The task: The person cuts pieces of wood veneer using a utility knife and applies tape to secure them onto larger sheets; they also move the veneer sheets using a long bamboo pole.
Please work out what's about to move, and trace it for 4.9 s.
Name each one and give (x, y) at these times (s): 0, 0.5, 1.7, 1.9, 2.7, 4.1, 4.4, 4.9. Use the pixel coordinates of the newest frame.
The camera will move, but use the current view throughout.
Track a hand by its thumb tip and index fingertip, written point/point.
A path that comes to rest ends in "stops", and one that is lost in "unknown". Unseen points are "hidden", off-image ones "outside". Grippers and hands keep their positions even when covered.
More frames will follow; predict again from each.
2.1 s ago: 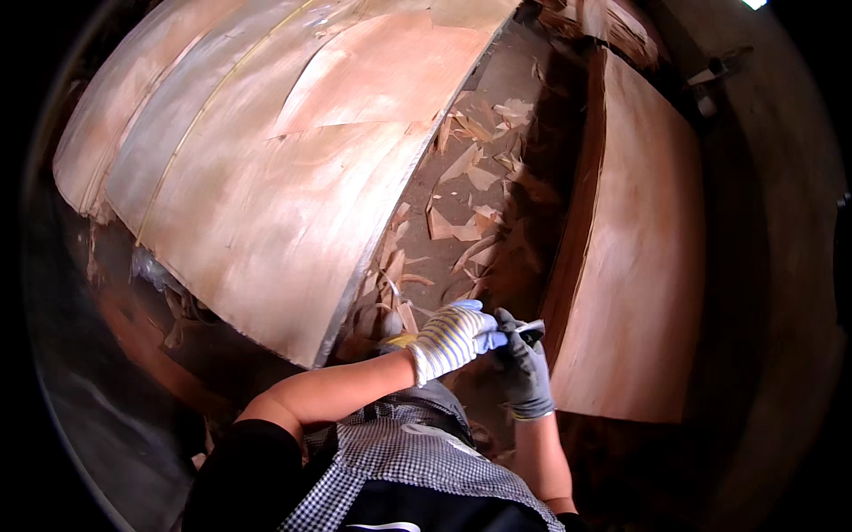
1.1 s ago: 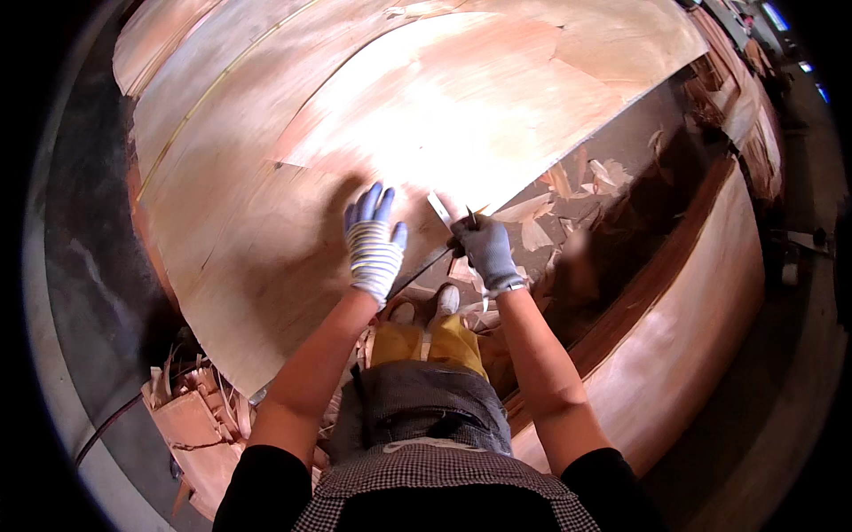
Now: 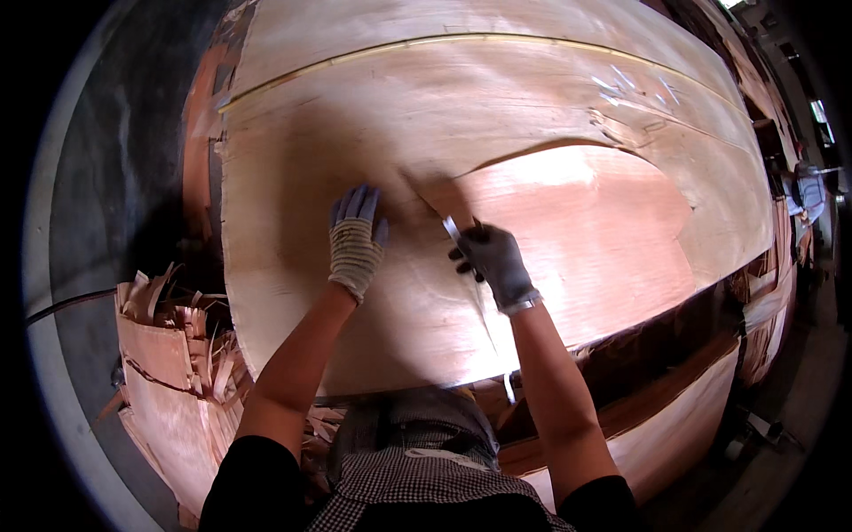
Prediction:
black utility knife: (478, 230) (459, 214) (524, 311) (518, 320) (683, 265) (688, 218) (678, 222) (696, 227)
white tape strip: (454, 231) (438, 222) (494, 305) (502, 317) (672, 256) (679, 210) (667, 214) (697, 268)
left hand: (385, 222)/(380, 191) (416, 224)/(426, 202) (483, 305)/(492, 286) (480, 319)/(497, 301) (647, 257)/(655, 228) (667, 213)/(670, 193) (667, 215)/(670, 202) (674, 225)/(676, 214)
right hand: (464, 239)/(462, 244) (447, 216)/(448, 220) (512, 306)/(505, 313) (510, 325)/(508, 328) (676, 265)/(671, 269) (686, 223)/(682, 227) (674, 219)/(675, 223) (692, 229)/(688, 227)

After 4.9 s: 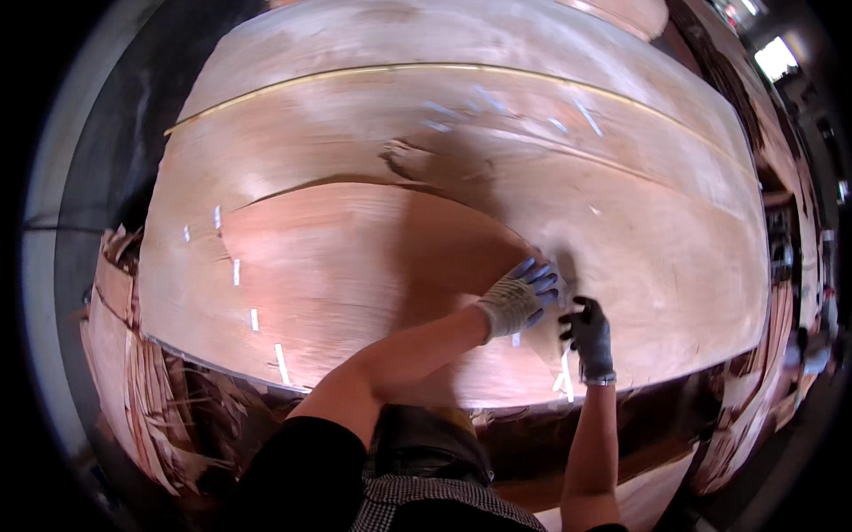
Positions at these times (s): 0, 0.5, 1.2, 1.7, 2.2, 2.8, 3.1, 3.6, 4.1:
black utility knife: (583, 314) (353, 191) (473, 271) (529, 229) hidden hidden hidden hidden hidden
white tape strip: (566, 372) (361, 259) (411, 280) (485, 266) (493, 344) (229, 453) (186, 462) (195, 486) (149, 469)
left hand: (533, 303)/(545, 289) (324, 219)/(312, 191) (349, 217)/(351, 191) (476, 244)/(478, 215) (286, 358)/(270, 344) (205, 392)/(206, 384) (172, 409)/(170, 402) (166, 445)/(167, 444) (135, 417)/(136, 413)
right hand: (575, 316)/(570, 311) (342, 200)/(344, 208) (452, 222)/(450, 223) (510, 228)/(514, 236) (435, 378)/(435, 373) (195, 477)/(201, 469) (171, 441)/(174, 436) (140, 353)/(142, 353) (142, 306)/(146, 304)

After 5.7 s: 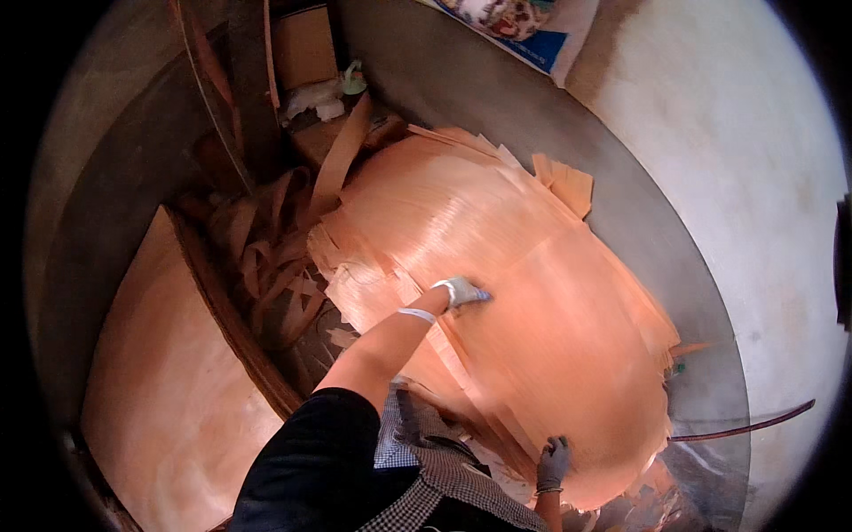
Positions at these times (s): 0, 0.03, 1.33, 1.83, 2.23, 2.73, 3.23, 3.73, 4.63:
white tape strip: (417, 314) (420, 314) (422, 249) (194, 135) (112, 111) (268, 285) (486, 361) (484, 322) outside
long veneer strip: (499, 259) (500, 261) (492, 211) (404, 143) (390, 104) (581, 172) (629, 471) (582, 475) outside
left hand: (489, 299)/(479, 288) (491, 301)/(483, 288) (463, 177)/(463, 179) (208, 38)/(221, 33) (139, 2)/outside (663, 159)/(665, 143) (635, 474)/(671, 452) (533, 338)/(552, 323) outside
right hand: (548, 448)/(551, 441) (544, 447)/(546, 440) (544, 399)/(560, 384) (543, 405)/(552, 397) (546, 414)/(559, 403) (605, 416)/(617, 398) (684, 507)/(689, 496) unknown

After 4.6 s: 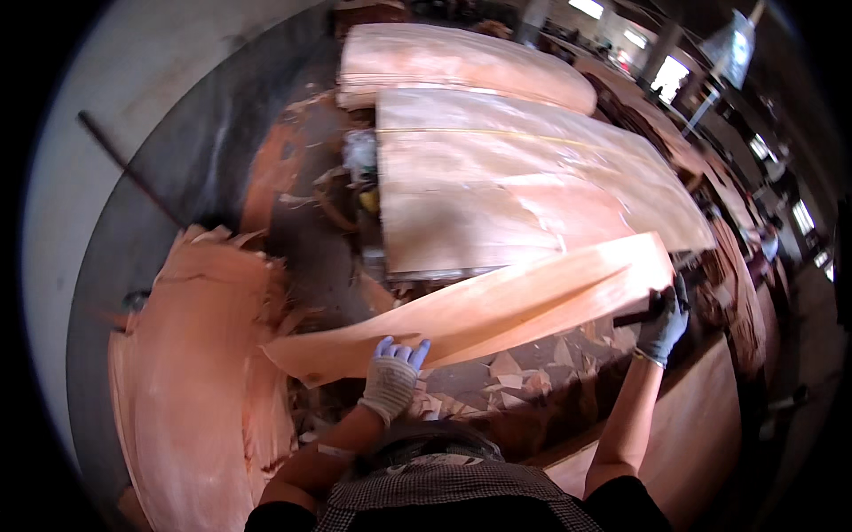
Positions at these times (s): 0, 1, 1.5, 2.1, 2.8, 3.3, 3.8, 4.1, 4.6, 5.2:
black utility knife: (636, 317) (780, 370) (784, 277) (723, 252) (660, 231) (655, 229) (602, 189) (603, 208) (552, 180) (592, 191)
white tape strip: (335, 452) (592, 313) (640, 268) (643, 237) (591, 215) (588, 230) (569, 225) (550, 230) (553, 228) (575, 231)
long veneer strip: (493, 309) (728, 317) (729, 251) (705, 206) (624, 195) (604, 195) (602, 178) stops
left hand: (419, 373)/(427, 345) (645, 331)/(659, 310) (681, 277)/(679, 245) (670, 215)/(671, 210) (586, 179)/(583, 178) (591, 205)/(584, 191) (565, 189)/(560, 181) (539, 188)/(536, 177) (539, 187)/(533, 170) (566, 193)/(561, 182)
right hand: (674, 290)/(677, 277) (797, 356)/(801, 354) (795, 275)/(796, 266) (780, 236)/(781, 233) (663, 220)/(663, 218) (656, 219)/(657, 217) (602, 187)/(600, 188) (603, 207)/(605, 213) (556, 181)/(555, 184) (573, 211)/(569, 211)

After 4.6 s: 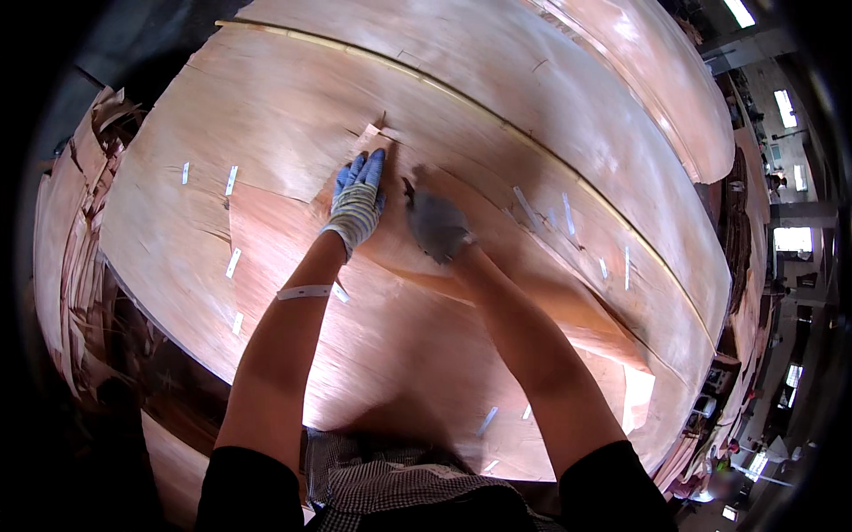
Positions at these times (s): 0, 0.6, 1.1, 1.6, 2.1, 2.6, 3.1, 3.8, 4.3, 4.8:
black utility knife: (410, 194) (512, 273) (573, 323) (424, 185) (550, 341) (604, 327) (574, 479) (514, 480) (427, 469) (442, 334)
white tape strip: (305, 291) (319, 333) (333, 347) (347, 353) (330, 333) (329, 311) (323, 265) (328, 351) (377, 483) (409, 282)
long veneer strip: (493, 253) (493, 253) (493, 253) (493, 253) (498, 317) (532, 327) (512, 398) (491, 408) stops
left hand: (378, 191)/(380, 151) (427, 241)/(434, 210) (440, 262)/(441, 226) (448, 266)/(447, 229) (433, 257)/(438, 221) (433, 241)/(438, 222) (424, 228)/(427, 201) (454, 321)/(440, 301) (425, 255)/(450, 254) (408, 264)/(409, 262)
right hand: (412, 203)/(418, 206) (421, 283)/(425, 275) (566, 313)/(570, 314) (427, 197)/(425, 187) (555, 347)/(561, 348) (600, 338)/(606, 334) (564, 477)/(571, 475) (411, 448)/(400, 437) (404, 500)/(405, 497) (421, 300)/(421, 281)

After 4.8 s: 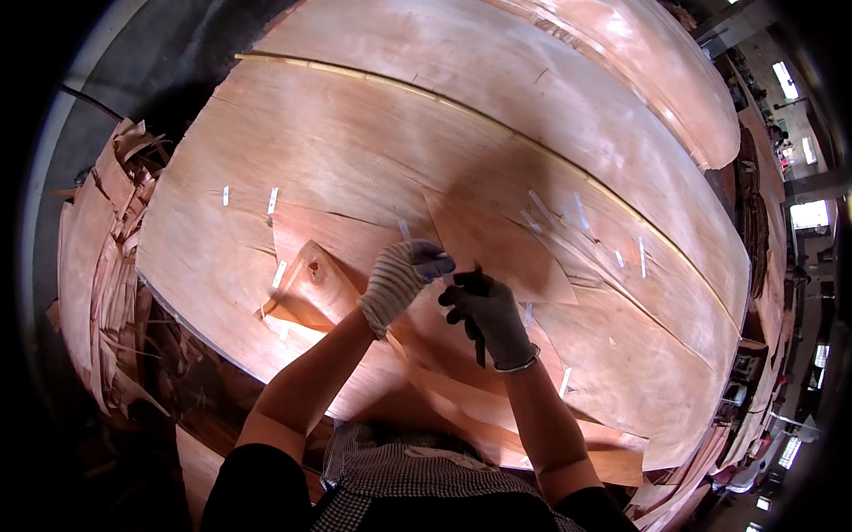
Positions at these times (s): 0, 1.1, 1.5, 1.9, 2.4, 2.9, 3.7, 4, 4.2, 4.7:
black utility knife: (478, 319) (511, 301) (585, 373) (568, 346) (574, 354) (581, 327) (667, 370) (650, 406) (614, 396) (591, 381)
white tape strip: (446, 275) (487, 255) (585, 334) (567, 302) (590, 313) (583, 280) (639, 358) (654, 382) (618, 364) (616, 348)
small pointed veneer patch: (499, 246) (499, 246) (499, 246) (499, 246) (509, 257) (525, 259) (558, 260) (561, 261) (575, 261) (575, 261)
jagged veneer scrap: hidden hidden hidden hidden hidden (573, 271) (672, 345) (638, 397) (592, 361) (540, 278)
left hand: (444, 259)/(445, 258) (414, 205)/(423, 190) (542, 307)/(558, 292) (544, 311)/(559, 295) (547, 285)/(553, 276) (523, 241)/(531, 239) (538, 237)/(546, 233) (555, 272)/(574, 252) (562, 327)/(580, 293) (564, 333)/(569, 324)
right hand: (458, 289)/(456, 274) (491, 268)/(486, 272) (589, 339)/(583, 345) (570, 311)/(563, 318) (592, 320)/(587, 320) (586, 295)/(581, 294) (673, 352)/(670, 353) (655, 389)/(651, 391) (629, 365)/(624, 363) (621, 350)/(617, 346)

